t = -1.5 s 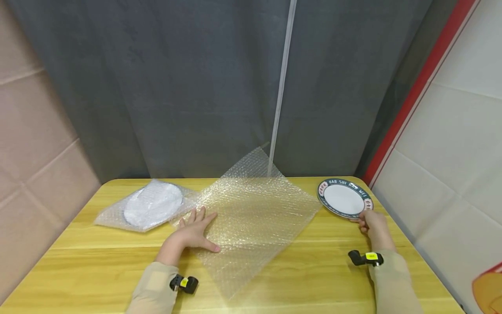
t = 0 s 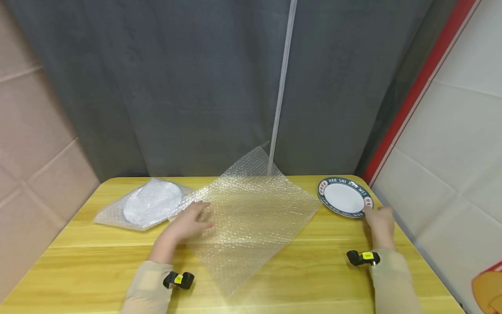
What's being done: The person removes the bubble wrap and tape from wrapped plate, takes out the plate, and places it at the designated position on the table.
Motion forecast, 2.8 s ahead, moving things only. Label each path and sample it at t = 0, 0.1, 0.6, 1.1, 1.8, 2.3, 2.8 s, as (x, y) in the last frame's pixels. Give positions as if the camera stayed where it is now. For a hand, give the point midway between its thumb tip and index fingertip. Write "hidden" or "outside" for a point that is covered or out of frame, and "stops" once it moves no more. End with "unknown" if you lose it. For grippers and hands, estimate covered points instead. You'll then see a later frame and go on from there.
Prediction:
left hand: (209, 213) (208, 210) (193, 202) (174, 202) (149, 205) (134, 201) (123, 198)
right hand: (379, 210) (379, 208) (368, 198) (331, 192) (273, 205) (247, 208) (223, 206)

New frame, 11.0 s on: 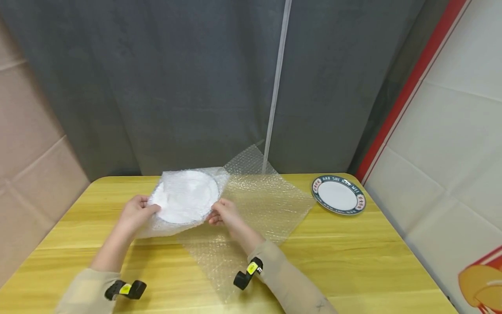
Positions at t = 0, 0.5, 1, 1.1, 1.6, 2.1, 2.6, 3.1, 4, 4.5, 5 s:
white plate with thin blue rim and center motif: (185, 197) (203, 200) (216, 201) (219, 202) (234, 203) (244, 207) (249, 209) (249, 212) stops
creased bubble wrap sheet: (184, 201) (202, 203) (215, 205) (218, 206) (232, 208) (242, 211) (247, 214) (246, 217) stops
left hand: (152, 205) (171, 209) (185, 210) (188, 210) (204, 211) (215, 216) (220, 217) stops
right hand: (210, 211) (229, 212) (244, 213) (246, 214) (261, 217) (270, 220) (276, 224) (275, 228) (275, 225) (261, 225) (260, 230)

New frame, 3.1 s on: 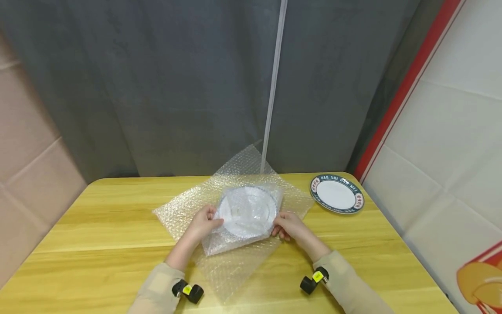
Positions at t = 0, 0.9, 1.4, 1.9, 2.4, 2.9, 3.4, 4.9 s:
right hand: (273, 227) (274, 224) (260, 225) (258, 230) (258, 232) (259, 232) (262, 233) (266, 235)

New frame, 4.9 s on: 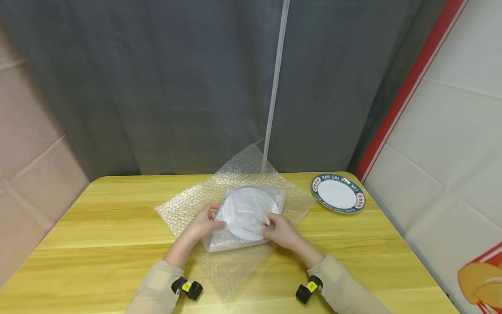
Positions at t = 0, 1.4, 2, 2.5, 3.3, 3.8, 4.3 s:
left hand: (221, 218) (221, 218) (223, 216) (221, 214) (210, 212) (204, 210) (197, 207)
right hand: (268, 234) (260, 223) (260, 212) (265, 208) (266, 200) (262, 188) (266, 188)

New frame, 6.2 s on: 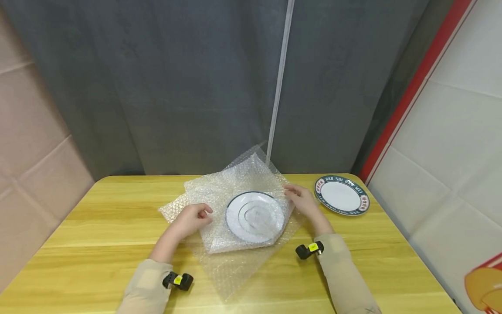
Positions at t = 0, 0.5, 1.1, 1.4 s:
left hand: (210, 218) (214, 227) (213, 231) (214, 235)
right hand: (286, 190) (289, 192) (292, 198) (294, 198)

